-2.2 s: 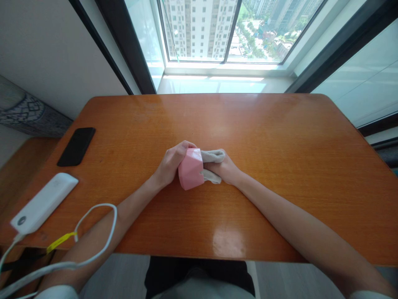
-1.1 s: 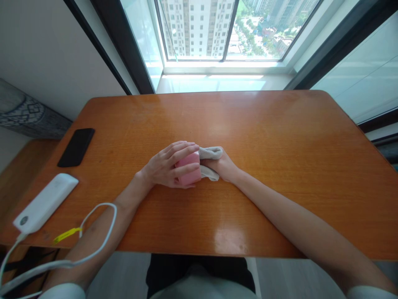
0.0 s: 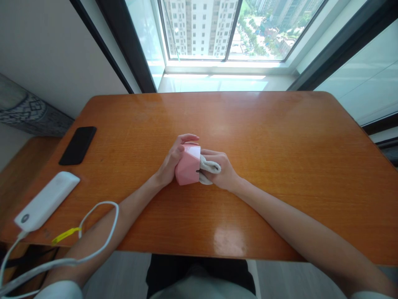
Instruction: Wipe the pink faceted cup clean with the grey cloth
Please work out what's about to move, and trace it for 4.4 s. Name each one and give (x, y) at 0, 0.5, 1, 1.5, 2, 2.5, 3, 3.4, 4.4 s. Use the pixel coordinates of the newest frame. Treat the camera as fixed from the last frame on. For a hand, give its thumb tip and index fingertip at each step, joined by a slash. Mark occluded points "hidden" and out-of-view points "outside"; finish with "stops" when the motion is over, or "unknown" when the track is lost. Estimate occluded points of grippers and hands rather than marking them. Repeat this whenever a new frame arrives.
pink faceted cup: (188, 164) (191, 162) (197, 157) stops
grey cloth: (208, 167) (212, 162) (216, 157) stops
left hand: (182, 146)/(195, 140) (195, 192)/(196, 143) (196, 178)/(197, 140) (198, 185)/(193, 131) (198, 181)/(193, 130) (197, 184)/(194, 132) (198, 186)/(194, 133) (200, 181)/(197, 136) (197, 188)/(194, 132)
right hand: (198, 169)/(206, 176) (201, 161)/(204, 166) (205, 157)/(206, 160) (204, 157)/(205, 159) (205, 156)/(207, 160) (206, 157)/(206, 160) (205, 157)/(207, 161) (206, 156)/(209, 161) (204, 157)/(204, 159)

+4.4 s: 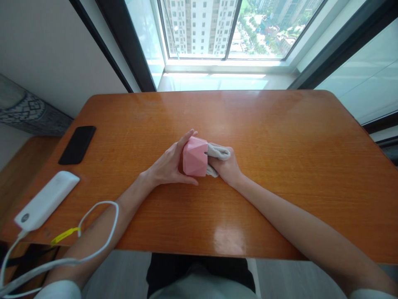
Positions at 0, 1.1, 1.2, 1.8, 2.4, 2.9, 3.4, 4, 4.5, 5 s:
left hand: (197, 187)/(194, 131) (199, 183)/(200, 139) (199, 183)/(199, 137) (199, 170)/(196, 140) (181, 145)/(194, 136) (199, 187)/(201, 147) (200, 179)/(203, 144) (200, 179)/(196, 142) (197, 160)/(197, 149) (194, 198)/(204, 157)

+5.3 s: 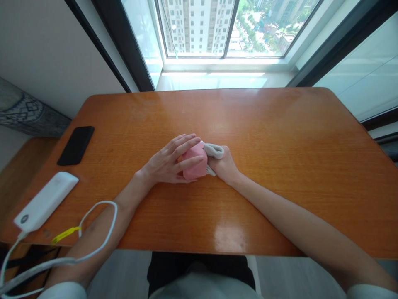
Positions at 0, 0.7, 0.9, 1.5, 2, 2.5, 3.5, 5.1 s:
pink faceted cup: (195, 161) (191, 161) (190, 160) (188, 161) (197, 161) (194, 161) (185, 169) (185, 167)
grey cloth: (213, 154) (211, 156) (211, 156) (209, 156) (214, 153) (214, 154) (205, 181) (208, 167)
left hand: (194, 180)/(203, 161) (197, 175)/(196, 142) (195, 164)/(195, 144) (179, 159)/(190, 130) (200, 178)/(206, 160) (202, 176)/(198, 142) (186, 156)/(200, 151) (182, 156)/(198, 146)
right hand: (201, 156)/(208, 161) (200, 158)/(208, 163) (200, 157)/(207, 163) (198, 156)/(202, 162) (203, 155)/(205, 160) (203, 158)/(209, 163) (193, 176)/(196, 181) (198, 167)/(199, 162)

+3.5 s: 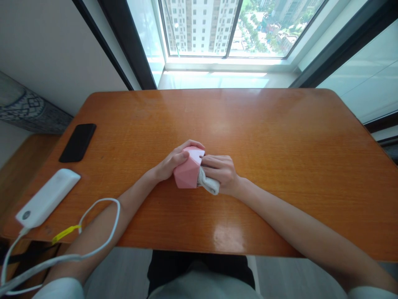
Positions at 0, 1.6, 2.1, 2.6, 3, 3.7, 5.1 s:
grey cloth: (208, 180) (211, 167) (228, 135) (197, 151) (198, 154) (193, 152) (191, 149)
left hand: (190, 155)/(203, 151) (186, 155)/(201, 145) (184, 149)/(199, 143) (191, 166)/(198, 140) (208, 177)/(202, 144) (203, 164)/(202, 151) unknown
right hand: (197, 176)/(199, 180) (201, 166)/(202, 161) (230, 134)/(229, 131) (202, 163)/(191, 144) (195, 171)/(186, 150) (193, 171)/(180, 151) (191, 167)/(178, 141)

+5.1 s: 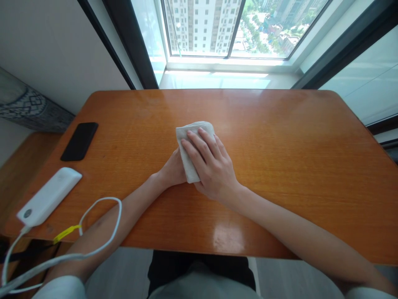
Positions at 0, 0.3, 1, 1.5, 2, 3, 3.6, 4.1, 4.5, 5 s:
pink faceted cup: hidden hidden (189, 161) (192, 150) (197, 150) (195, 151) (189, 150) (187, 147) (186, 146) (185, 144)
grey cloth: (193, 149) (195, 151) (200, 150) (201, 146) (213, 138) (210, 141) (199, 150) (200, 148) (197, 154) (201, 143)
right hand: (193, 167)/(181, 141) (197, 168)/(183, 144) (197, 168)/(188, 144) (199, 162)/(195, 136) (211, 146)/(205, 128) (206, 151)/(204, 129) (194, 162)/(198, 134) (197, 162)/(198, 135) (191, 171)/(184, 148) (198, 156)/(200, 128)

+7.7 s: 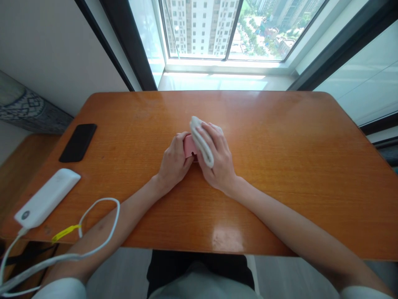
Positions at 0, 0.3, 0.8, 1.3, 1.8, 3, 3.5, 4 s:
grey cloth: (202, 140) (205, 139) (198, 148) (199, 148) (217, 142) (215, 142) (203, 148) (213, 140)
left hand: (192, 151)/(191, 137) (193, 151)/(191, 137) (193, 153)/(192, 147) (194, 153)/(191, 147) (189, 153)/(190, 136) (189, 152)/(191, 136) (193, 152)/(190, 142) (190, 151)/(190, 135)
right hand: (198, 154)/(189, 133) (203, 148)/(194, 131) (185, 170)/(173, 147) (186, 169)/(176, 146) (221, 133)/(206, 131) (222, 135)/(204, 129) (188, 168)/(178, 143) (212, 141)/(201, 127)

